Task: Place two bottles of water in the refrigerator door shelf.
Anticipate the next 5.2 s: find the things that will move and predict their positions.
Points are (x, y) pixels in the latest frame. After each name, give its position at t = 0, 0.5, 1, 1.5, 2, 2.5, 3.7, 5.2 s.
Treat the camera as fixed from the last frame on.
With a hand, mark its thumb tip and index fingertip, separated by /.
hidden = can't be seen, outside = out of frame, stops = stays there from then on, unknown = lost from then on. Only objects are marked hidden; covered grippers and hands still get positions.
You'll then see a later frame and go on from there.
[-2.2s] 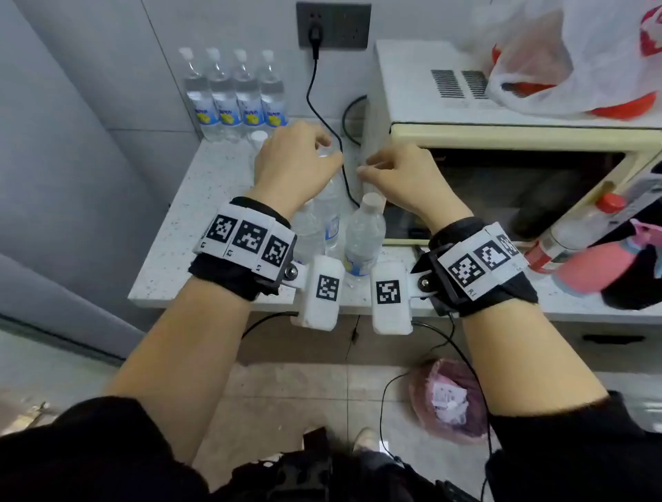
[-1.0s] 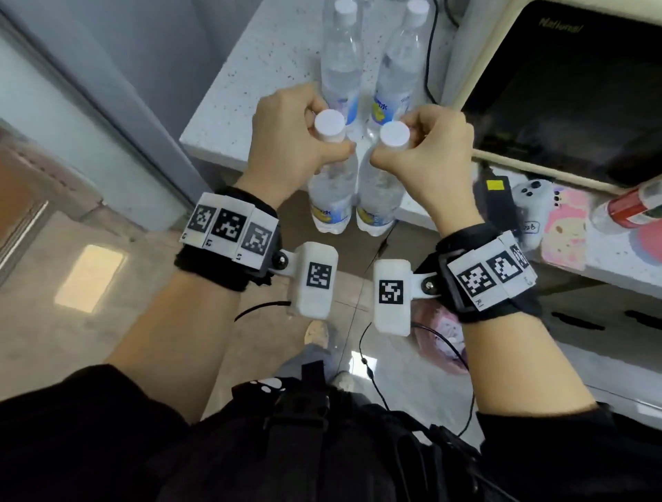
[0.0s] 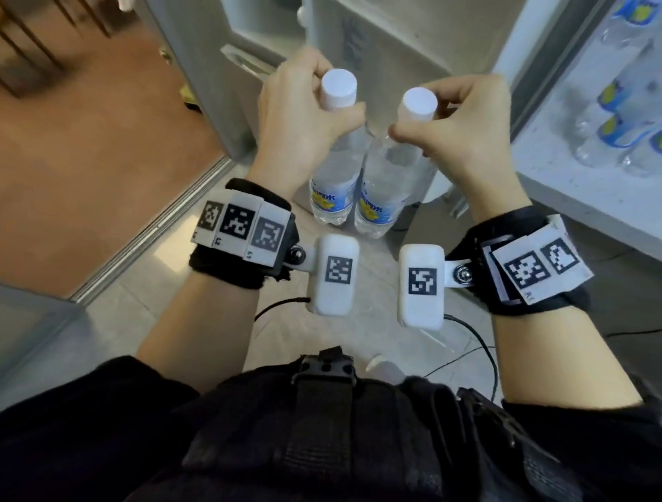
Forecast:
clear water bottle with white cap: (336, 155) (359, 21) (381, 74) (383, 106) (377, 95) stops
clear water bottle with white cap: (391, 171) (408, 46) (415, 80) (411, 127) (420, 127) stops
clear water bottle with white cap: (621, 124) (621, 124) (621, 124) (621, 124) (621, 124) (621, 124) (621, 124) (639, 144)
clear water bottle with white cap: (648, 153) (648, 153) (648, 153) (648, 153) (648, 153) (648, 153) (648, 153) outside
left hand: (362, 107)/(333, 90) outside (395, 50)/(376, 32) (392, 106)/(390, 87) (369, 32)/(374, 67) (450, 48)/(441, 87) outside outside
right hand: (391, 126)/(401, 119) outside (404, 54)/(419, 48) (401, 121)/(422, 116) (392, 131)/(431, 114) (435, 148)/(468, 130) outside outside

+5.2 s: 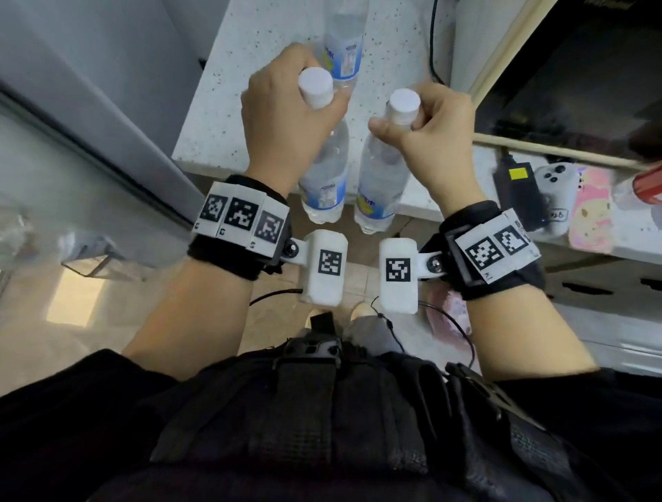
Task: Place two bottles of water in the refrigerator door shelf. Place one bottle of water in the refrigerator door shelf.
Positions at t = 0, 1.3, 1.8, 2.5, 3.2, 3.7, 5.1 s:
clear water bottle with white cap: (324, 153) outside outside outside outside outside outside
clear water bottle with white cap: (385, 166) outside outside outside outside outside outside
left hand: (348, 86)/(314, 86) outside outside outside outside outside (313, 246)/(321, 251)
right hand: (368, 121)/(396, 116) outside outside outside outside outside (301, 283)/(324, 263)

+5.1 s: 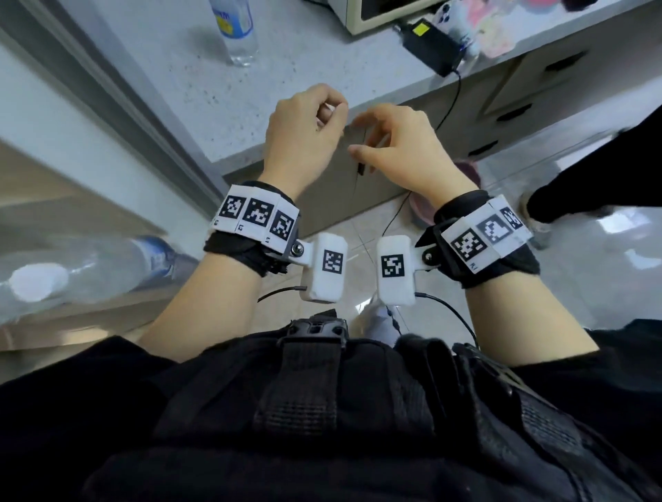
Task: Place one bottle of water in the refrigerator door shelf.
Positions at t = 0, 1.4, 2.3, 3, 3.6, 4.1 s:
clear water bottle with white cap: (234, 23) outside (265, 143) (96, 402) outside outside
left hand: (341, 107)/(347, 113) outside (261, 73)/(232, 97) (31, 386)/(13, 415) outside outside
right hand: (348, 147)/(352, 126) outside (256, 106)/(273, 107) (119, 355)/(108, 375) outside outside

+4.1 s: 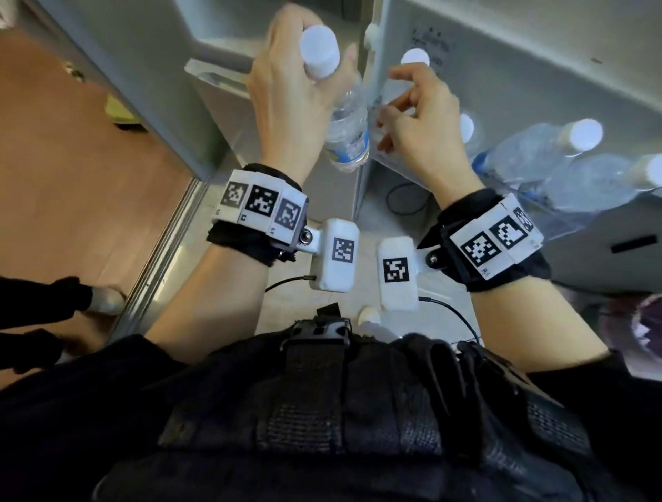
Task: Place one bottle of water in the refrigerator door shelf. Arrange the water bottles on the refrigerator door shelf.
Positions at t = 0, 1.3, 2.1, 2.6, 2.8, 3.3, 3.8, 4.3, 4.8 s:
clear water bottle with white cap: (405, 83) (427, 113) (435, 115) stops
clear water bottle with white cap: (339, 104) (378, 46) (372, 95) (386, 106) stops
left hand: (344, 49)/(313, 55) outside (379, 57)/(364, 75) (512, 120)/(484, 137) (565, 176)/(549, 181) (602, 167)/(610, 169) (584, 101)/(615, 96) (471, 77)/(493, 83) (464, 54)/(489, 60)
right hand: (387, 112)/(387, 80) (417, 82)/(448, 86) (446, 78)/(459, 83) (532, 166)/(541, 152) (595, 222)/(594, 208) (630, 210)/(624, 203) (648, 137)/(642, 136) (510, 154)/(503, 171) (510, 108)/(492, 123)

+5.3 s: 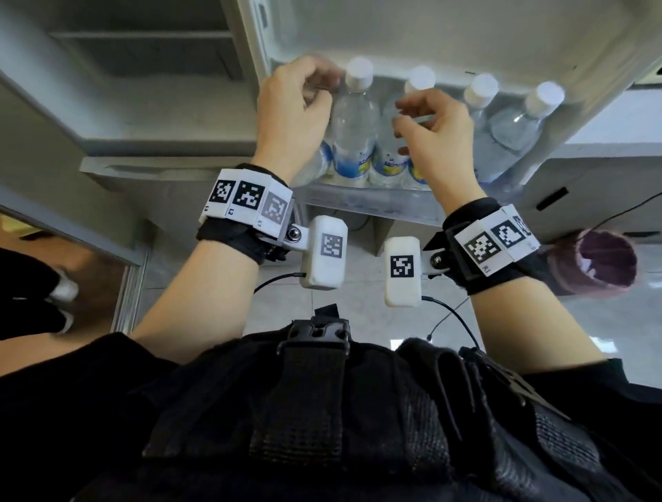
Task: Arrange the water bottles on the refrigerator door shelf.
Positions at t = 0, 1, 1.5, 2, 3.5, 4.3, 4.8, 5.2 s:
clear water bottle with white cap: (468, 112) (468, 112) (468, 112) (468, 112) (466, 161) (457, 148) stops
clear water bottle with white cap: (512, 135) (512, 135) (512, 135) (512, 135) (512, 167) (500, 167) stops
clear water bottle with white cap: (399, 126) (399, 126) (399, 126) (399, 126) (399, 126) (399, 126) (378, 171) (394, 156)
clear water bottle with white cap: (312, 164) (297, 165) (307, 115) (291, 104) stops
left hand: (318, 98)/(341, 77) (306, 163)/(292, 130) (300, 86)/(293, 51) (405, 43)/(401, 50) (491, 115)/(460, 115) (463, 78)/(434, 107) (353, 105)/(342, 82) (388, 97)/(352, 73)
right hand: (398, 117)/(393, 106) (335, 149)/(329, 154) (355, 126)/(350, 130) (457, 114)/(451, 123) (522, 134)/(539, 128) (512, 115)/(511, 110) (377, 186)/(370, 144) (378, 151)/(400, 136)

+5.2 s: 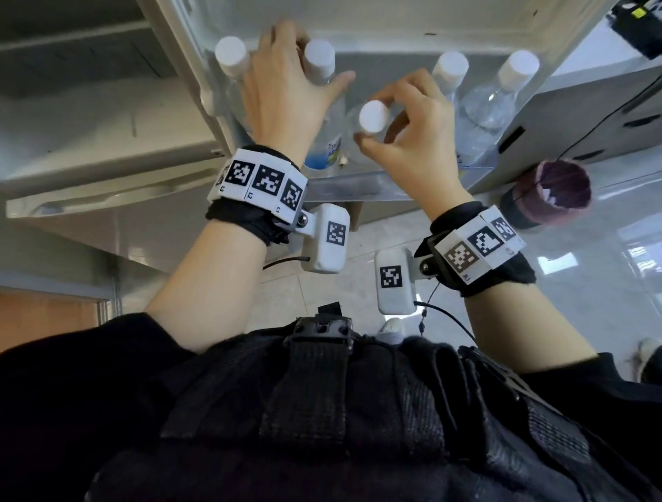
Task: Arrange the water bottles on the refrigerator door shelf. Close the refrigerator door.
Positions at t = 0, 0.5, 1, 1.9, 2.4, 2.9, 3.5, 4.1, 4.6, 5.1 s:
clear water bottle with white cap: (323, 109) (315, 115) (317, 127) (309, 137) (312, 129) stops
clear water bottle with white cap: (369, 135) (371, 112) (368, 121) (360, 137) (358, 138) (362, 130) (367, 127) (410, 120) (453, 113) (453, 113)
clear water bottle with white cap: (240, 88) (240, 88) (240, 88) (240, 88) (264, 114) (258, 125) (263, 118) (291, 125) stops
grey refrigerator door with clear shelf: (372, 62) (372, 62) (372, 62) (372, 62) (372, 62) (372, 62) (372, 62) (372, 62) (383, 53) (403, 87)
left hand: (352, 70)/(305, 49) (329, 80)/(315, 58) (340, 87)/(328, 60) (329, 93)/(323, 71) (261, 88)/(230, 68) (267, 83)/(224, 73) (275, 87)/(235, 55) (476, 47)/(486, 39) (527, 86)/(538, 75) (601, 114)/(596, 116)
right hand: (355, 134)/(373, 112) (368, 75)/(394, 61) (365, 86)/(387, 81) (351, 93)/(378, 89) (352, 92)/(377, 82) (357, 88)/(383, 75) (365, 82)/(390, 66) (612, 42)/(603, 44) (587, 24)/(601, 9) (630, 72)/(601, 67)

